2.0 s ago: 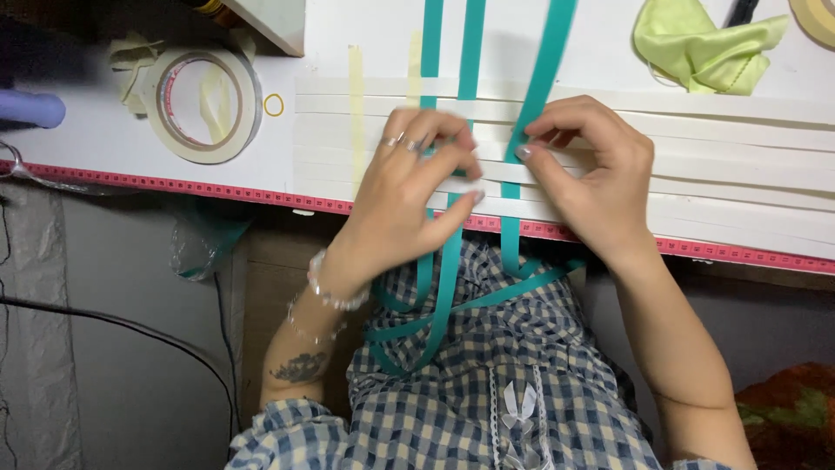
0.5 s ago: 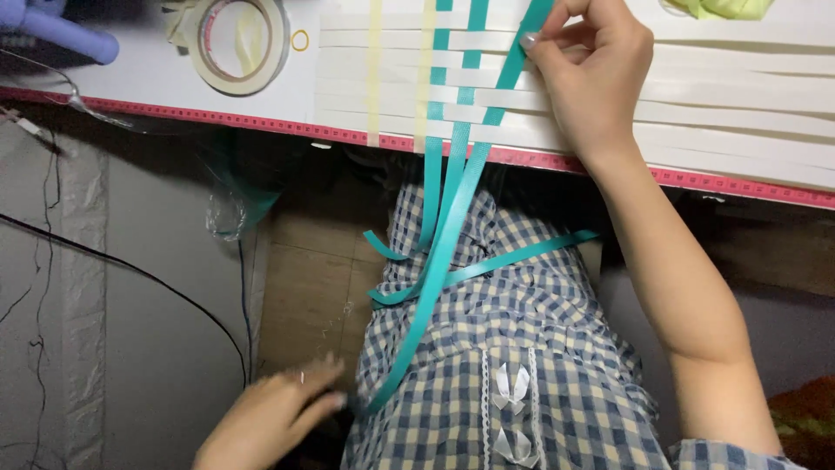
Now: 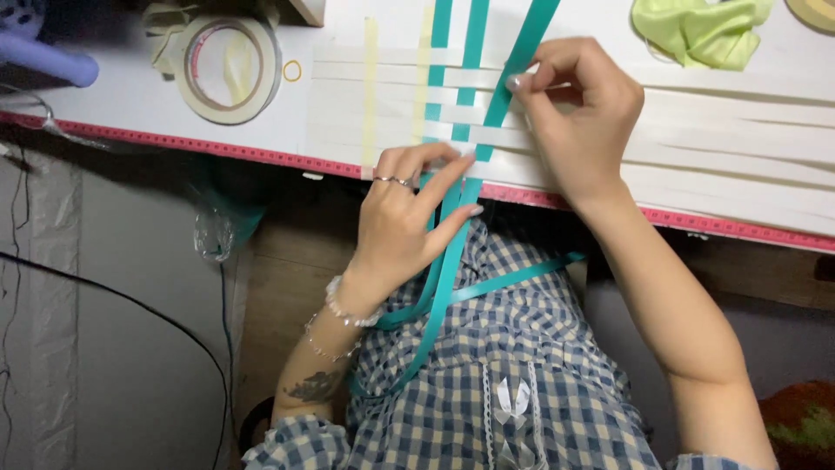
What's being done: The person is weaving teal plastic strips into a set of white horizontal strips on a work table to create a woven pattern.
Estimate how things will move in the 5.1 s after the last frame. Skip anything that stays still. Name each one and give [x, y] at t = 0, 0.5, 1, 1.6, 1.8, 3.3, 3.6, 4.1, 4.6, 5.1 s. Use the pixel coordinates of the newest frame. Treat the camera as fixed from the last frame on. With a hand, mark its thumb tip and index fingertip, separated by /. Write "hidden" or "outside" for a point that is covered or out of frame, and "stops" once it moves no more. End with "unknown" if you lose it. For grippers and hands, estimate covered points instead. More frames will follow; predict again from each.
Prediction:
teal plastic strip: [476, 176] [480, 149] [477, 165] [479, 191] [478, 186] [475, 196] [452, 209] [467, 187] stops
white plastic strip: [665, 136] [665, 136] [665, 136] [712, 121] [584, 108] [632, 101] [598, 99] stops
left hand: [478, 199]/[467, 156] [491, 94]/[478, 57] [457, 66]/[478, 111] [478, 84]/[463, 125] [482, 100]/[460, 128] [495, 98]/[496, 69] [505, 111]/[523, 72] [496, 62]/[472, 36] [498, 71]/[491, 10] [498, 66]/[492, 10]
right hand: [524, 73]/[540, 89] [521, 90]/[525, 89] [555, 115]/[556, 124] [539, 121]/[554, 104] [555, 109]/[551, 99] [562, 79]/[549, 94] [571, 43]/[573, 37] outside [545, 94]/[551, 59] [549, 74]/[563, 54]

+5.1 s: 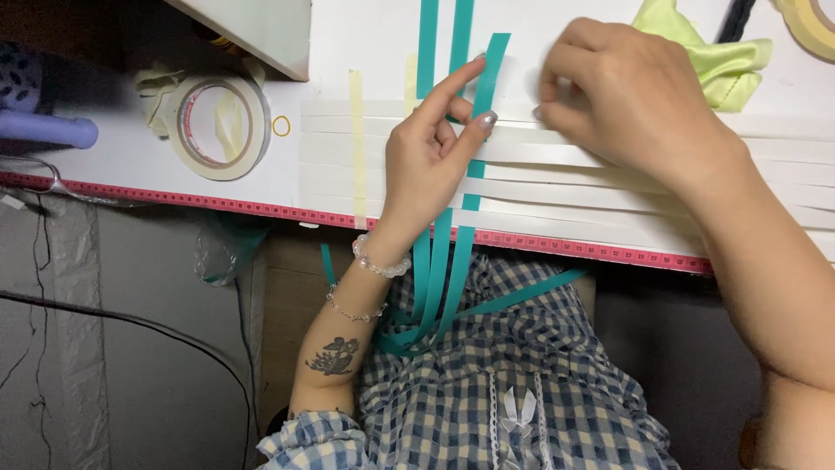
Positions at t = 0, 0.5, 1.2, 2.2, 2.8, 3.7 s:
white plastic strip: [724, 125] [724, 125] [701, 106] [600, 81] [687, 111] [651, 130]
left hand: [486, 118]/[477, 63] [475, 120]/[474, 76] [480, 124]/[473, 71] [484, 135]/[500, 120] [457, 114]/[461, 80] unknown
right hand: [541, 114]/[555, 95] [517, 125]/[538, 75] [529, 120]/[526, 73] [541, 59]/[550, 66] [525, 98]/[511, 76] [478, 175]/[473, 76]

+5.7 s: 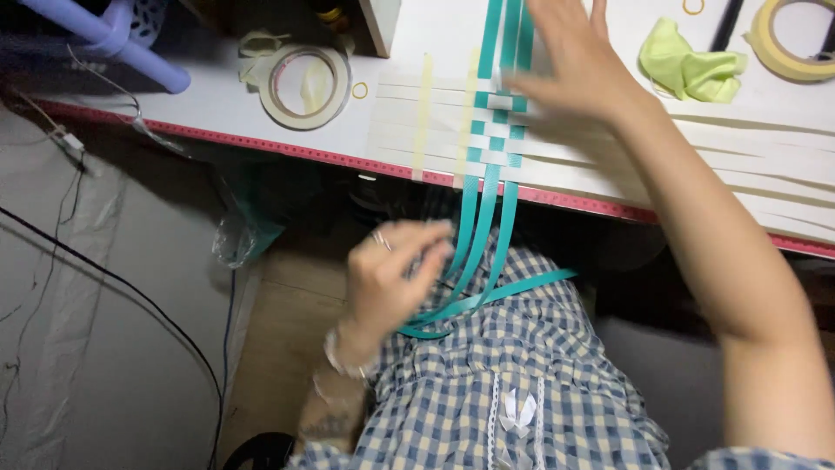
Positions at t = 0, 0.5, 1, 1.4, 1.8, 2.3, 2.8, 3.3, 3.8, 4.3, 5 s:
teal plastic strip: [517, 136] [515, 139] [509, 154] [512, 149] [517, 155] [509, 141] [509, 150] [517, 133] [517, 133] [517, 154] [520, 148]
left hand: [450, 246]/[450, 228] [472, 193]/[489, 77] [485, 181]/[492, 82] [483, 181]/[496, 83] unknown
right hand: [503, 86]/outside [511, 200]/[515, 73] [492, 192]/[500, 68] [518, 196]/[524, 90] [517, 194]/[522, 100] [509, 189]/[505, 84] [506, 190]/[510, 57] [532, 77]/[524, 36] [539, 101]/[546, 38] [556, 179]/[556, 154] [559, 187]/[544, 152]

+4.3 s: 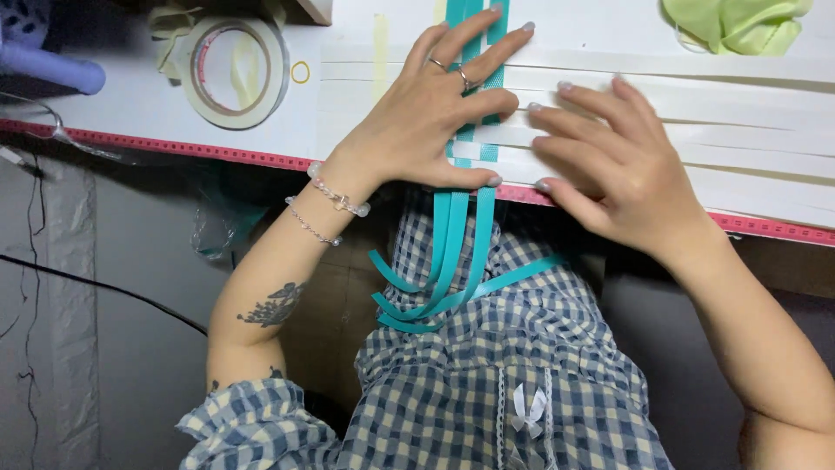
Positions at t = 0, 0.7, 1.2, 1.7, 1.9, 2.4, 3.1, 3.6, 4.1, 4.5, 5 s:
teal plastic strip: [483, 289] [483, 289] [483, 289] [484, 292] [487, 292] [651, 457] outside [505, 465] [468, 344] [479, 331] [511, 368]
left hand: [503, 177]/[500, 120] [516, 215]/[528, 69] [510, 206]/[515, 66] [513, 206]/[518, 68] [509, 199]/[519, 95] outside/[499, 434] outside/[550, 422] [384, 431]/[404, 462] [489, 399]/[455, 431] [546, 396]/[535, 394] [517, 253]/[494, 175]
right hand: [539, 177]/[538, 146] [544, 185]/[522, 144] [547, 182]/[524, 144] [502, 301]/[493, 276] [503, 299]/[493, 281] [681, 463]/[675, 432] outside outside/[648, 423] outside [637, 403]/[639, 305] [604, 284]/[582, 265]

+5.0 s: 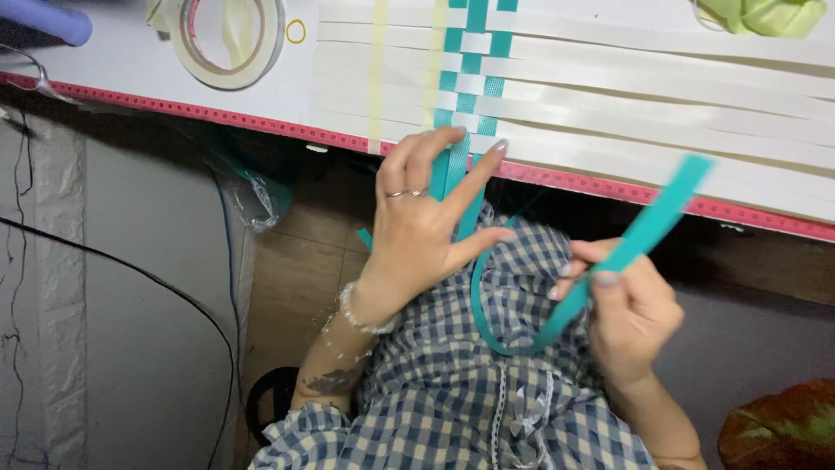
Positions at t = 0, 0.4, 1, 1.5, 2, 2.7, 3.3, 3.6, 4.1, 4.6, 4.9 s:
teal plastic strip: [502, 350] [495, 361] [490, 362] [489, 362] [499, 365] [506, 367] [513, 377] [515, 379] [518, 379] [525, 379] [533, 382]
white plastic strip: [652, 153] [652, 153] [652, 153] [652, 153] [652, 153] [652, 153] [652, 153] [652, 153] [652, 153] [652, 153] [705, 178]
left hand: [516, 234]/[497, 151] [521, 247]/[504, 146] [490, 200]/[497, 146] [471, 160]/[500, 138] [527, 122]/[514, 131] [558, 128]/[545, 143] [562, 163]/[553, 135] [574, 121]/[562, 150] [595, 174]/[591, 138] [654, 174]/[667, 142] [721, 194]/[714, 163]
right hand: [603, 269]/[581, 250] [525, 264]/[542, 223] [502, 263]/[507, 231] [515, 251]/[514, 229] [538, 259]/[541, 238] [566, 267]/[570, 246] [562, 275]/[566, 253] [560, 280]/[563, 258] [558, 282]/[561, 262] [564, 287]/[567, 264] [560, 294]/[562, 272]

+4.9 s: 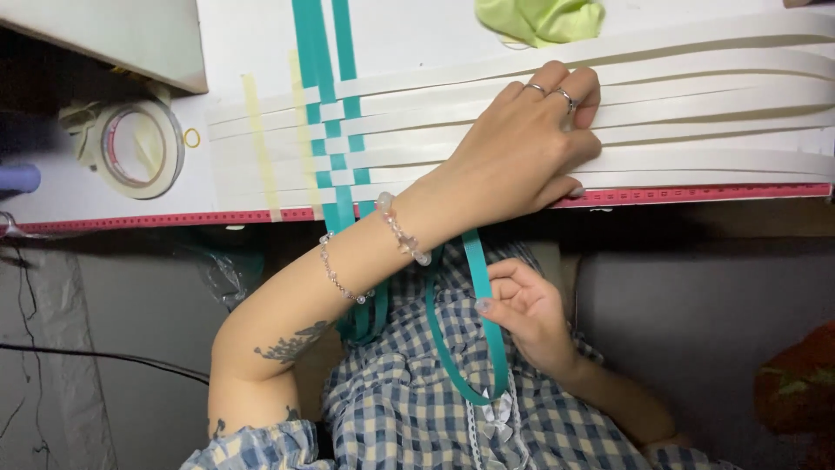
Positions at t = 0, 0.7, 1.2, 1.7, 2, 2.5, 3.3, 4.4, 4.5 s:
teal plastic strip: [470, 393] [468, 396] [442, 382] [421, 365] [397, 358] [409, 351] [398, 345] [422, 364] [420, 364]
white plastic strip: [607, 161] [598, 171] [533, 160] [511, 177] [513, 213] [507, 180] [517, 174] stops
white plastic strip: [613, 114] [613, 114] [613, 114] [613, 114] [613, 114] [613, 114] [613, 114] [586, 103] [584, 89]
left hand: [579, 184]/[557, 160] [579, 185]/[564, 154] [459, 189]/[441, 156] [393, 188]/[408, 167] [375, 196]/[385, 161] [362, 178]/[378, 154] [378, 144]/[377, 130] [375, 135]/[391, 146] [379, 134]/[395, 143]
right hand: [479, 303]/[479, 282] [476, 307]/[474, 287] [441, 277]/[446, 263] [407, 248]/[415, 238] [430, 243]/[436, 234] [405, 234]/[411, 230] [402, 246]/[398, 248] [426, 268]/[418, 290] [423, 267]/[414, 290]

